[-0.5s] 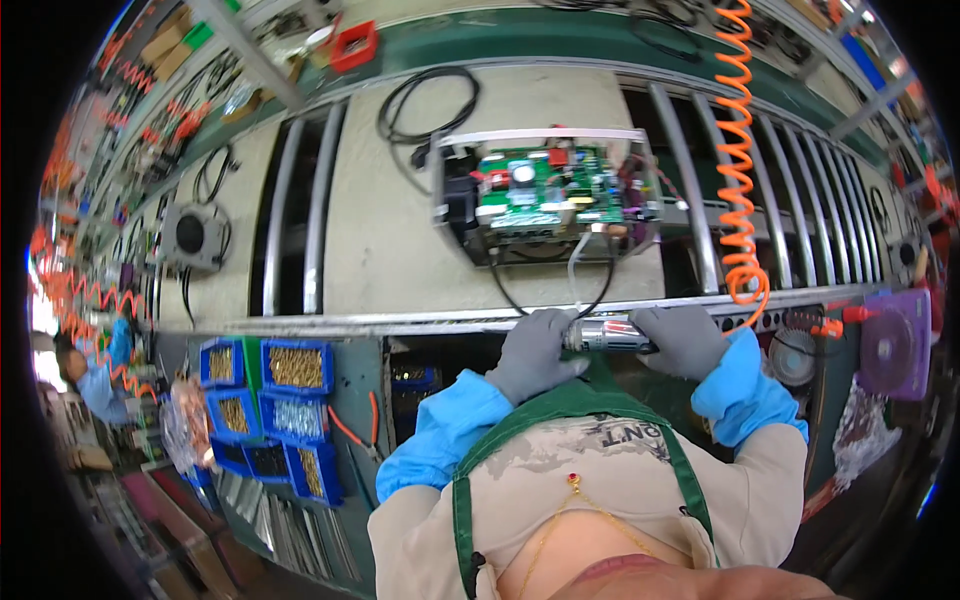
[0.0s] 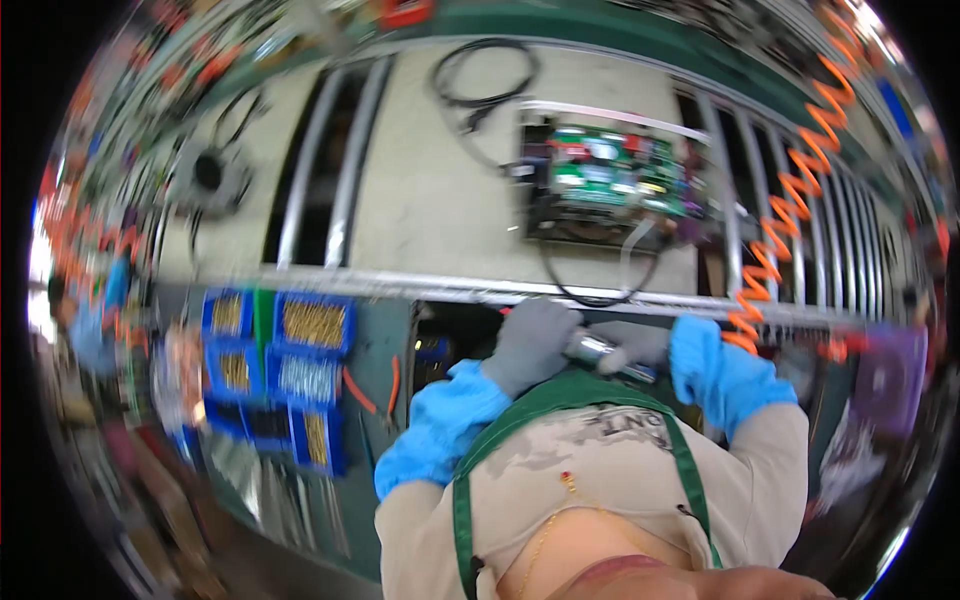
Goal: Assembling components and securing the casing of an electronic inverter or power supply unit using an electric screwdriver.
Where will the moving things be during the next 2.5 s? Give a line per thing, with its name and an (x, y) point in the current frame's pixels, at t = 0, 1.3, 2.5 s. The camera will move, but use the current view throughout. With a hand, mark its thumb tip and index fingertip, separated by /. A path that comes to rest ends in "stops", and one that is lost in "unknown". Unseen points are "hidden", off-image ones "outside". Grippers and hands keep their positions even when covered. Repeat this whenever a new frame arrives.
silver powered screwdriver: (597, 352) (607, 360) (621, 357)
left hand: (570, 346)/(577, 326) (590, 355)/(610, 332) (608, 359)/(604, 344)
right hand: (601, 375)/(578, 350) (614, 380)/(592, 370) (638, 378)/(623, 360)

